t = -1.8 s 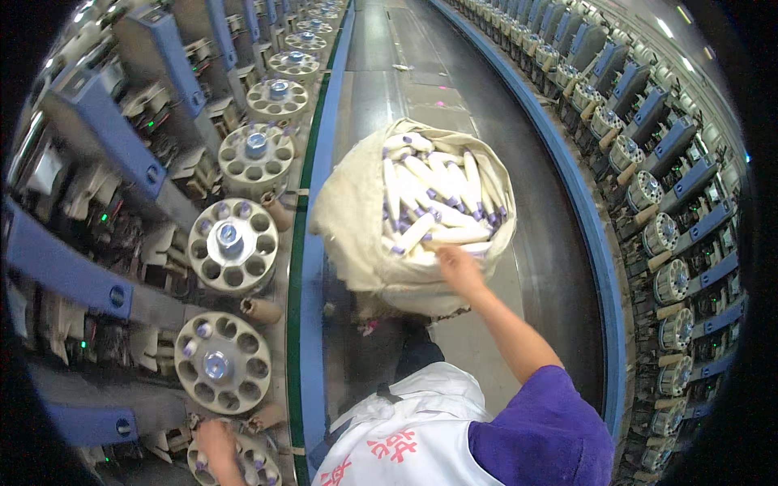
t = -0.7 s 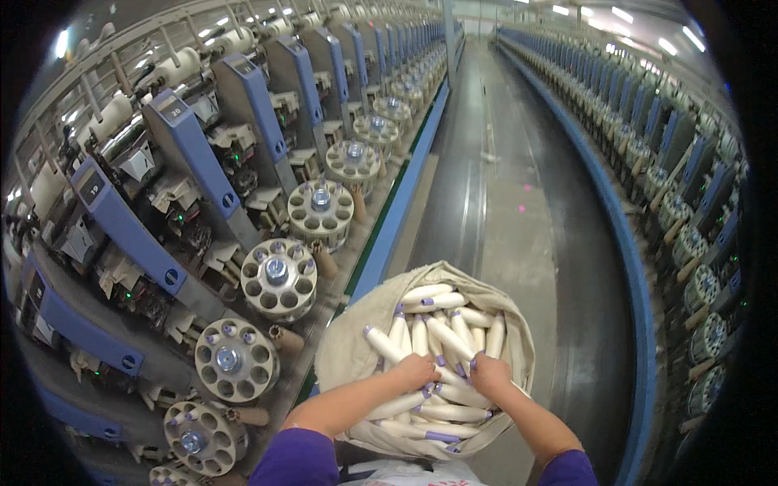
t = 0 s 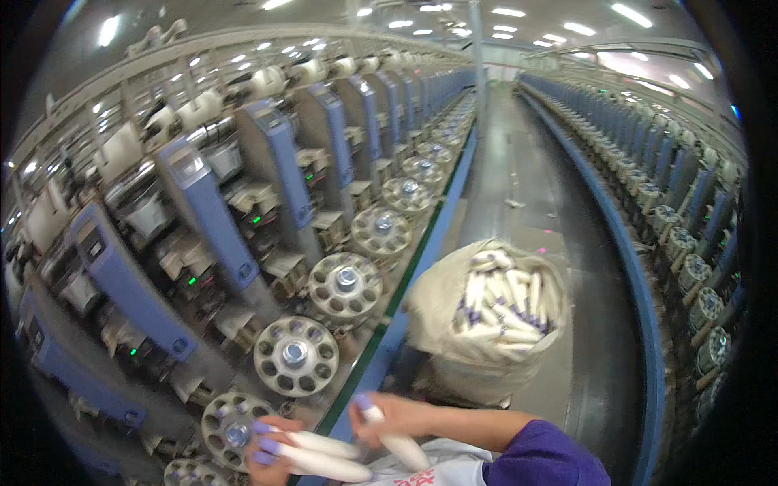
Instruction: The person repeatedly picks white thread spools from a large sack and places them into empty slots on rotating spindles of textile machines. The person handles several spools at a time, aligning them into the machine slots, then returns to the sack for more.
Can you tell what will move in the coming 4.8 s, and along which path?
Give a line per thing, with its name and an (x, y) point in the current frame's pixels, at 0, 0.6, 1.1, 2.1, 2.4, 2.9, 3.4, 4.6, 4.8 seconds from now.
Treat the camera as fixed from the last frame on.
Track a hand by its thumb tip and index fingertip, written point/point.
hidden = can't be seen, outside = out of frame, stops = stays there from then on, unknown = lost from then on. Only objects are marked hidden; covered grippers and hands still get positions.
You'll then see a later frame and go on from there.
bunch of white thread spools with purple tips: (334, 450) (215, 440) (252, 425) (277, 426) (266, 418) (256, 406) (264, 416) (268, 402) (267, 419)
left hand: (284, 457)/(291, 436) (149, 415)/(163, 410) (183, 405)/(198, 396) (199, 418)/(214, 406) (192, 421)/(203, 407) (189, 416)/(197, 398) (197, 414)/(207, 399) (207, 382)/(226, 373) (249, 405)/(248, 396)
right hand: (362, 438)/(358, 425) (302, 447)/(299, 441) (308, 427)/(306, 420) (336, 384)/(333, 384) (343, 426)/(336, 421) (333, 418)/(346, 430) (332, 400)/(332, 397) (360, 423)/(338, 406) (313, 454)/(317, 460)

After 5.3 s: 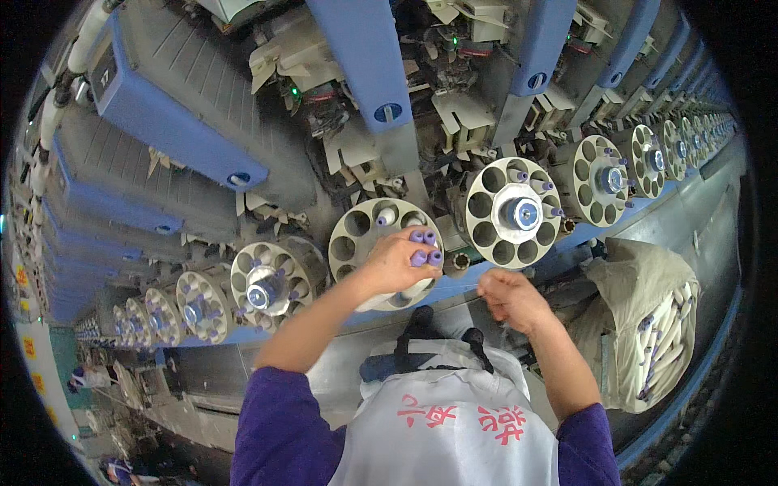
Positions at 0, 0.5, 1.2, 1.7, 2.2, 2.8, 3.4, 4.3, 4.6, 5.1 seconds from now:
bunch of white thread spools with purple tips: (421, 253) (401, 283) (417, 280) (417, 280) (417, 280) hidden hidden hidden hidden hidden
bunch of white thread spools with purple tips: hidden hidden hidden hidden hidden (667, 332) (685, 374) (528, 267) (557, 261) (612, 260)
large beige sack of spools: (642, 326) (642, 326) (642, 326) (642, 326) (642, 326) (654, 323) (680, 299) stops
left hand: (433, 275)/(433, 257) (396, 291)/(402, 264) (379, 276)/(367, 257) (374, 264)/(372, 261) (527, 262)/(528, 247) (649, 322)/(652, 327) (673, 388)/(679, 377) (464, 199)/(487, 199) (522, 195)/(533, 194) (599, 205)/(599, 200)
right hand: (483, 284)/(481, 294) (381, 252)/(386, 247) (439, 264)/(449, 263) (397, 271)/(391, 274) (657, 353)/(665, 350) (671, 346)/(672, 346) (690, 364)/(693, 356) (564, 320)/(552, 315) (621, 330)/(619, 336) (628, 335)/(625, 334)

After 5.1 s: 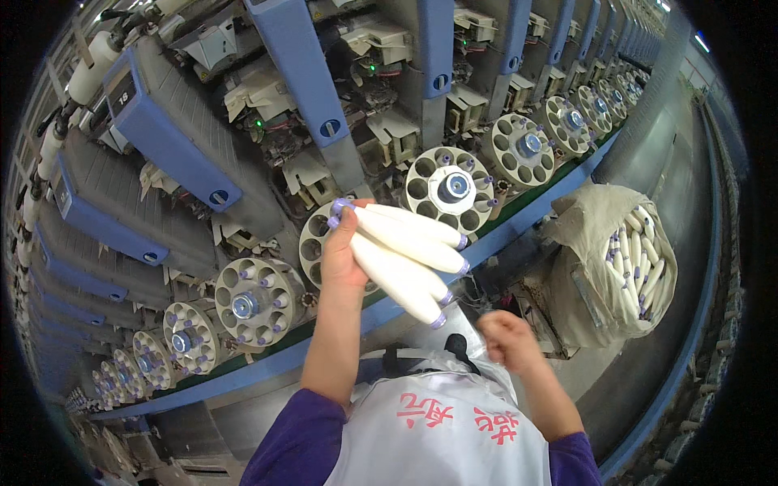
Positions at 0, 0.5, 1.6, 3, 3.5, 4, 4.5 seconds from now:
bunch of white thread spools with purple tips: (400, 255) (384, 245) (458, 210) (465, 209) (457, 237) (388, 243) (367, 252)
left hand: (346, 210)/(363, 204) (349, 203)/(357, 197) (387, 170)/(406, 165) (406, 191)/(414, 176) (415, 209)/(426, 202) (405, 258)/(400, 243) (352, 286)/(359, 275)
right hand: (494, 327)/(493, 327) (515, 345)/(522, 357) (527, 303)/(520, 310) (523, 311)/(518, 279) (532, 300)/(518, 268) (393, 291)/(393, 303) (357, 275)/(362, 278)

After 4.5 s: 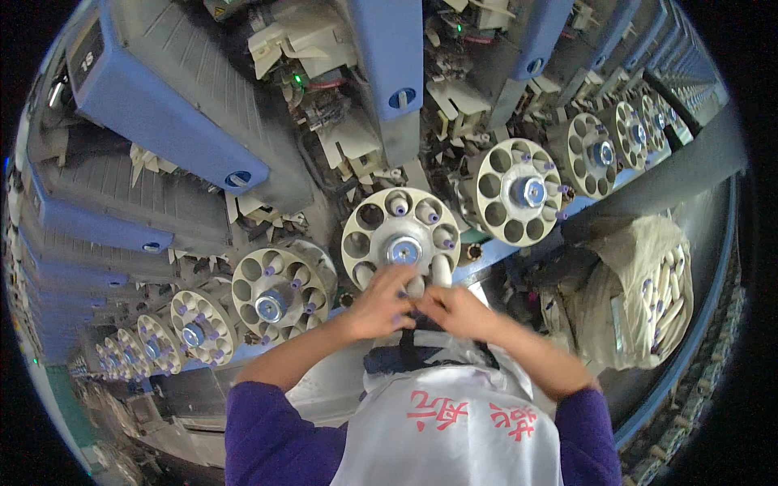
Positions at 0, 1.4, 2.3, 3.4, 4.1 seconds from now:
single white thread spool with purple tips: hidden (566, 311) (554, 372) (275, 321) hidden
left hand: (412, 307)/(422, 295) (560, 318)/(564, 304) (520, 364)/(530, 359) (253, 321)/(260, 318) (533, 460)/(562, 441)
right hand: (426, 303)/(429, 303) (657, 311)/(656, 312) (611, 357)/(610, 361) (277, 286)/(276, 278) (473, 386)/(463, 362)

